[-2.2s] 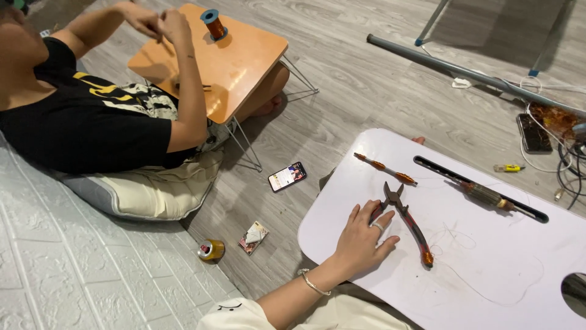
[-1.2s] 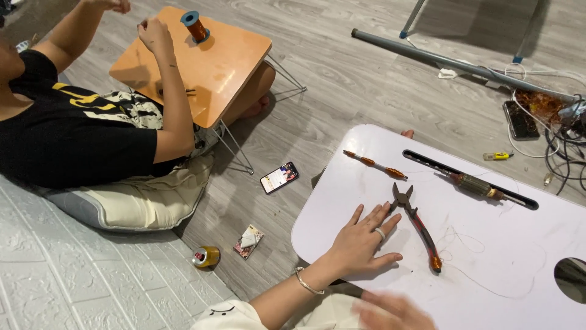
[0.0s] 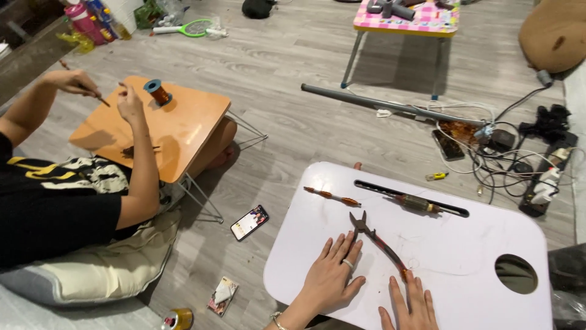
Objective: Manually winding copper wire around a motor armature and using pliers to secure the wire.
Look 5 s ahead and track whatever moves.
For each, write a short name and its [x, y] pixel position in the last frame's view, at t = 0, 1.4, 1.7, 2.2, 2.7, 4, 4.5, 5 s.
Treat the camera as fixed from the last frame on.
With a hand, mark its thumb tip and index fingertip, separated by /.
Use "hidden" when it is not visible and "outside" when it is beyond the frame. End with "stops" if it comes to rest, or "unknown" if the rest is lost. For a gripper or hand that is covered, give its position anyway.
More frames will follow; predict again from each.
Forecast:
red and black cutting pliers: [365, 232] [365, 232] [365, 232] [365, 232] [365, 232] [374, 242] [370, 241] [366, 240]
left hand: [363, 279]/[357, 241] [358, 304]/[359, 268] [355, 301]/[358, 265] [362, 295]/[365, 259] [364, 288]/[366, 253] [390, 260]/[395, 257] [390, 271]/[398, 262] [380, 276]/[394, 274]
right hand: [383, 312]/[392, 281] [368, 327]/[384, 296] outside/[389, 297] outside/[398, 296] [397, 316]/[409, 290] [443, 282]/[444, 280] [554, 315]/[547, 304] outside

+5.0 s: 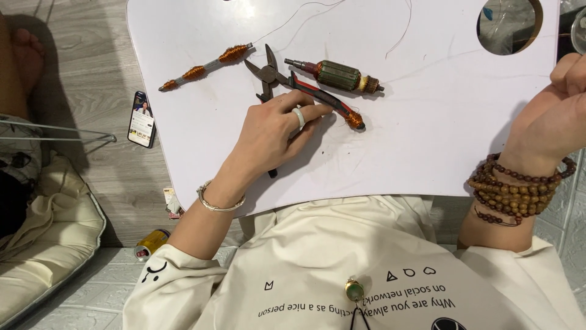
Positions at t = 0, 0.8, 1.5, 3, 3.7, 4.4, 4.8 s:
left hand: [312, 122]/[328, 109] [304, 124]/[320, 114] [297, 130]/[305, 130] [313, 120]/[315, 113] [311, 119]/[309, 111] [320, 126]/[316, 124] [322, 133]/[320, 126]
right hand: outside/[575, 97] outside/[583, 105] outside [364, 119]/[359, 107] [359, 119]/[358, 110] [352, 132]/[346, 124] [364, 131]/[351, 104]

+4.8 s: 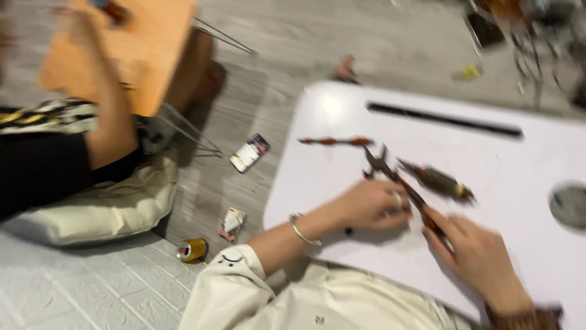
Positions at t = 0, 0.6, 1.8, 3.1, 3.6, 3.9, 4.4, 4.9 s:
red and black cutting pliers: [387, 173] [383, 171] [428, 191] [453, 217] [498, 156] [447, 48] [352, 99] [340, 99]
metal rod with copper coils: [335, 141] [335, 141] [335, 141] [335, 141] [335, 141] [347, 139] [328, 144] [327, 149]
left hand: [405, 216]/[402, 211] [430, 218]/[449, 205] [447, 209]/[461, 195] [459, 204]/[467, 167] [368, 125]/[377, 117] [357, 147]/[358, 132] [368, 160]/[370, 152] [379, 157]/[368, 152]
right hand: [431, 233]/[429, 208] [439, 229]/[448, 212] [482, 193]/[477, 186] [458, 206]/[456, 182] [535, 122]/[513, 106] outside [347, 97]/[343, 95] [347, 100]/[340, 87]

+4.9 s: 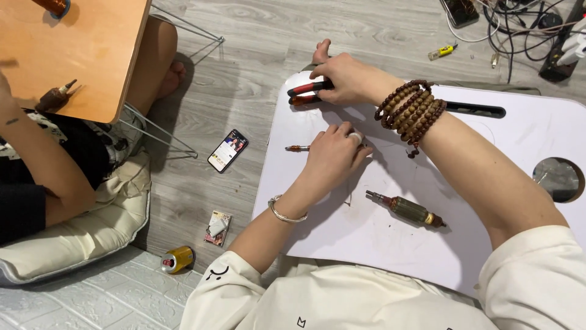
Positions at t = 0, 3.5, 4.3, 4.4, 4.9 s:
left hand: [367, 151]/[355, 146] [351, 158]/[351, 146] stops

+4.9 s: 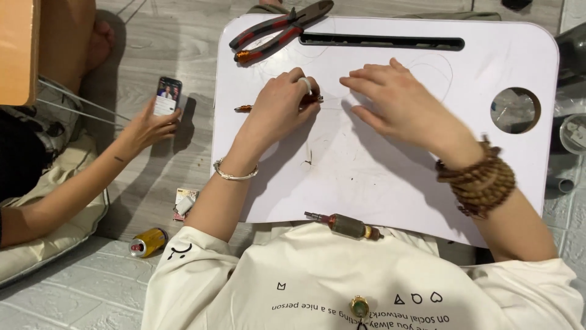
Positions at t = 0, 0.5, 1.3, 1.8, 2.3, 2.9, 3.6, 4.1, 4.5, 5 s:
green motor armature: [347, 226] [347, 226] [342, 228] [346, 219] [393, 165] [379, 131] [373, 138] [364, 134] [351, 111] [374, 157]
metal rod with copper coils: [278, 105] [280, 101] [278, 102] [279, 102] [284, 102] [286, 115] stops
thin copper wire strand: [440, 60] [440, 60] [440, 60] [440, 60] [440, 60] [440, 60] [448, 71] [444, 90] [448, 85] [447, 102]
left hand: [314, 105]/[313, 97] [316, 101]/[316, 90] [317, 100]/[314, 90] [318, 98]/[315, 87] [322, 100]/[319, 91] [364, 150]/[378, 119] [374, 147]/[365, 136] [363, 144]/[355, 137] [346, 109]/[346, 124] [367, 169]/[358, 152]
right hand: [357, 110]/[346, 84] [354, 133]/[347, 117] [367, 233]/[373, 224] [364, 216]/[361, 211] [395, 170]/[408, 160] [386, 147]/[379, 102] [452, 73]/[457, 69] [453, 96]/[451, 94] [457, 98]/[456, 93] [458, 105]/[462, 103]

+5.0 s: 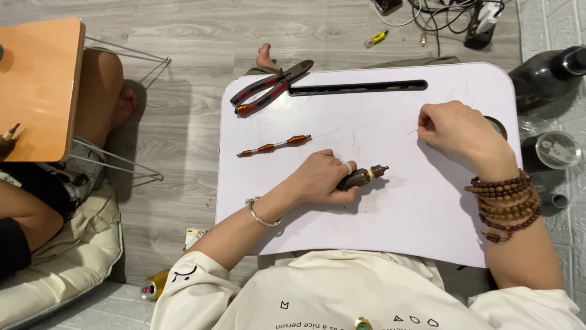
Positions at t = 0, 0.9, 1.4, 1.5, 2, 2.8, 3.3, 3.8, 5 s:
green motor armature: [355, 179] [357, 179] [358, 179] [357, 179] [358, 178] [358, 177] [351, 170] [354, 172] [358, 167]
thin copper wire strand: [416, 131] [415, 94] [415, 94] [416, 94] [413, 100] [406, 100] [406, 109] [394, 113] [389, 121]
left hand: [353, 191]/[345, 178] [363, 192]/[346, 178] [361, 192]/[346, 177] [361, 191]/[345, 178] [361, 190]/[346, 177] [362, 190]/[345, 178] [358, 177]/[335, 173] [356, 160]/[357, 150] [366, 180]/[359, 166]
right hand: [424, 133]/[427, 131] [427, 109]/[433, 97] [420, 100]/[433, 80] [421, 102]/[428, 93] [421, 92]/[426, 72] [410, 111]/[413, 113] [403, 134]/[400, 150] [388, 134]/[380, 161] [397, 112]/[389, 125]

